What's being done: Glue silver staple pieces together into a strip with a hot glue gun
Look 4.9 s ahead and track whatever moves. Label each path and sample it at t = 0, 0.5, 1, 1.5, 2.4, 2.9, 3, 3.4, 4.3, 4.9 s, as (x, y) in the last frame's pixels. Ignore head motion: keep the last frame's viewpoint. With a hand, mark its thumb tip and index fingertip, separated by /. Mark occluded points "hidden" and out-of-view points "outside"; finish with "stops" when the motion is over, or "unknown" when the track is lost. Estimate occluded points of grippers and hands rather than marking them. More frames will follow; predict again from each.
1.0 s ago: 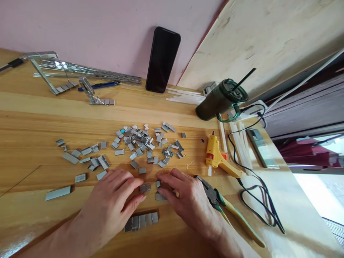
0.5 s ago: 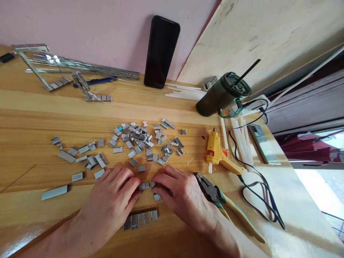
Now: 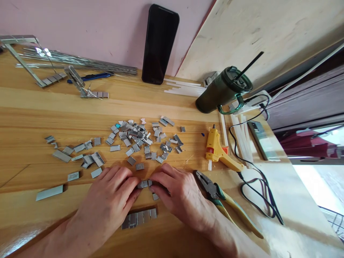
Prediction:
tiny silver staple piece: (150, 183) (150, 183) (151, 183) (150, 183) (148, 183) (154, 177) (153, 178) (173, 167) (180, 158) (180, 157)
left hand: (135, 183)/(139, 186) (135, 184)/(138, 186) (137, 186)/(136, 190) (135, 185)/(135, 190) (135, 184)/(138, 185) (137, 185)/(140, 182) (137, 184)/(139, 183) (137, 183)/(139, 184) (142, 186)/(138, 185) (140, 186)/(138, 184)
right hand: (153, 185)/(149, 184) (154, 185)/(150, 185) (152, 183)/(149, 185) (151, 184)/(148, 186) (153, 187)/(150, 184) (158, 179)/(159, 183) (158, 180)/(158, 184) (177, 168)/(176, 170) (184, 158)/(179, 158) (179, 134)/(177, 136)

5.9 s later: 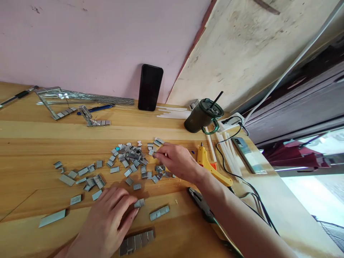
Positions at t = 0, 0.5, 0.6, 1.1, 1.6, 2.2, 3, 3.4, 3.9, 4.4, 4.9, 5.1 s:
small silver staple block: hidden hidden hidden hidden hidden hidden (163, 188) (156, 196) (160, 197) (159, 194) (163, 194) (158, 192)
right hand: (157, 155)/(159, 163) (162, 170)/(167, 179) (162, 168)/(163, 175) (149, 164)/(143, 165) (142, 170)/(137, 174) (144, 168)/(141, 172) (167, 188)/(160, 190) (159, 194)/(152, 197) (165, 193)/(159, 198) (164, 195)/(159, 196) (163, 198)/(161, 195) (162, 194)/(157, 194)

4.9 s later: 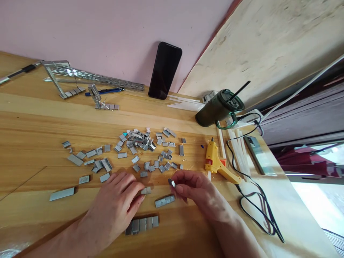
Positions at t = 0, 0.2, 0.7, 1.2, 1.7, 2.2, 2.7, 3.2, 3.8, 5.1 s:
short silver staple strip: (146, 191) (146, 191) (145, 190) (145, 190) (145, 190) (145, 190) (145, 190) (145, 188) (144, 186) (114, 186)
tiny silver staple piece: (182, 167) (182, 167) (182, 167) (182, 167) (182, 167) (182, 167) (182, 167) (182, 167) (182, 167) (175, 202)
small silver staple block: (172, 183) (166, 181) (157, 187) (154, 188) (154, 189) (153, 189) (164, 181) stops
left hand: (140, 190)/(142, 193) (140, 190)/(142, 193) (139, 189)/(141, 192) (140, 190)/(140, 192) (140, 189)/(141, 191) (140, 188)/(142, 191) (140, 188)/(143, 190) (141, 187)/(143, 188) (141, 187)/(139, 193) (148, 199)/(152, 202)
right hand: (172, 188)/(169, 185) (169, 184)/(164, 183) (163, 187)/(159, 189) (159, 191)/(156, 192) (159, 190)/(157, 192) (159, 191)/(156, 192) (171, 182)/(166, 181) (177, 200)/(174, 202) (192, 169)/(187, 169) (176, 203)/(172, 203)

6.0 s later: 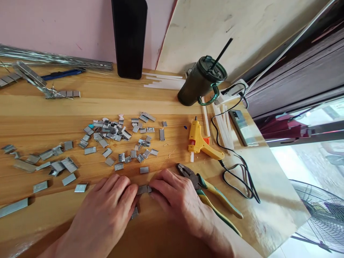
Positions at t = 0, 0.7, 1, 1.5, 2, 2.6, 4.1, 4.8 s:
tiny silver staple piece: (149, 188) (149, 188) (150, 188) (150, 187) (149, 188) (150, 188) (153, 190) (163, 187)
long glued silver staple strip: (141, 190) (143, 190) (143, 189) (145, 188) (144, 189) (144, 190) (126, 187) (126, 188)
left hand: (128, 192)/(134, 194) (130, 191)/(137, 191) (130, 191)/(137, 191) (129, 193)/(137, 191) (127, 194)/(138, 192) (125, 195)/(137, 193) (124, 185)/(124, 178) (125, 183)/(127, 177)
right hand: (152, 189)/(149, 190) (153, 189)/(150, 190) (153, 189)/(150, 190) (153, 189)/(148, 188) (152, 191)/(148, 190) (154, 189)/(150, 190) (156, 191)/(152, 193) (169, 187)/(163, 189)

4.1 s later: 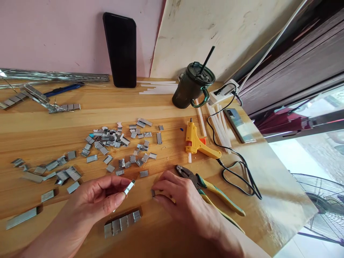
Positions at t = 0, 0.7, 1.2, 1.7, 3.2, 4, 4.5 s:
tiny silver staple piece: (153, 193) (160, 189) (160, 191) (155, 195) (148, 198) (148, 197) (150, 191)
long glued silver staple strip: (127, 191) (127, 191) (130, 193) (131, 200) (135, 202) (137, 199) (138, 195)
left hand: (125, 189)/(125, 183) (125, 187)/(128, 181) (128, 193)/(132, 188) (131, 199)/(139, 195) (134, 204)/(143, 183) (134, 201)/(141, 188) (130, 200)/(137, 192)
right hand: (157, 194)/(152, 196) (166, 188)/(161, 191) (162, 196)/(162, 189) (157, 198)/(154, 196) (154, 199)/(148, 199) (154, 197)/(149, 198) (155, 196)/(153, 195)

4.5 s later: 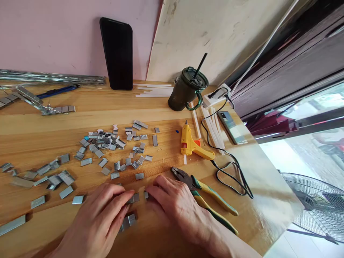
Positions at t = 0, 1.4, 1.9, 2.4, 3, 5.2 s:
yellow hot glue gun: (190, 144) (197, 191) (190, 187) (188, 187) (188, 188) (185, 182)
long glued silver staple strip: (133, 199) (117, 194) (118, 198) (119, 199) (120, 200) (102, 193)
left hand: (126, 203)/(133, 195) (111, 195)/(121, 189) (111, 200)/(120, 196) (114, 202)/(121, 198) (114, 201)/(121, 196) (98, 195)/(105, 188)
right hand: (150, 198)/(149, 198) (226, 215)/(186, 212) (211, 199)/(180, 210) (209, 198)/(179, 209) (211, 201)/(188, 219) (215, 204)/(174, 207)

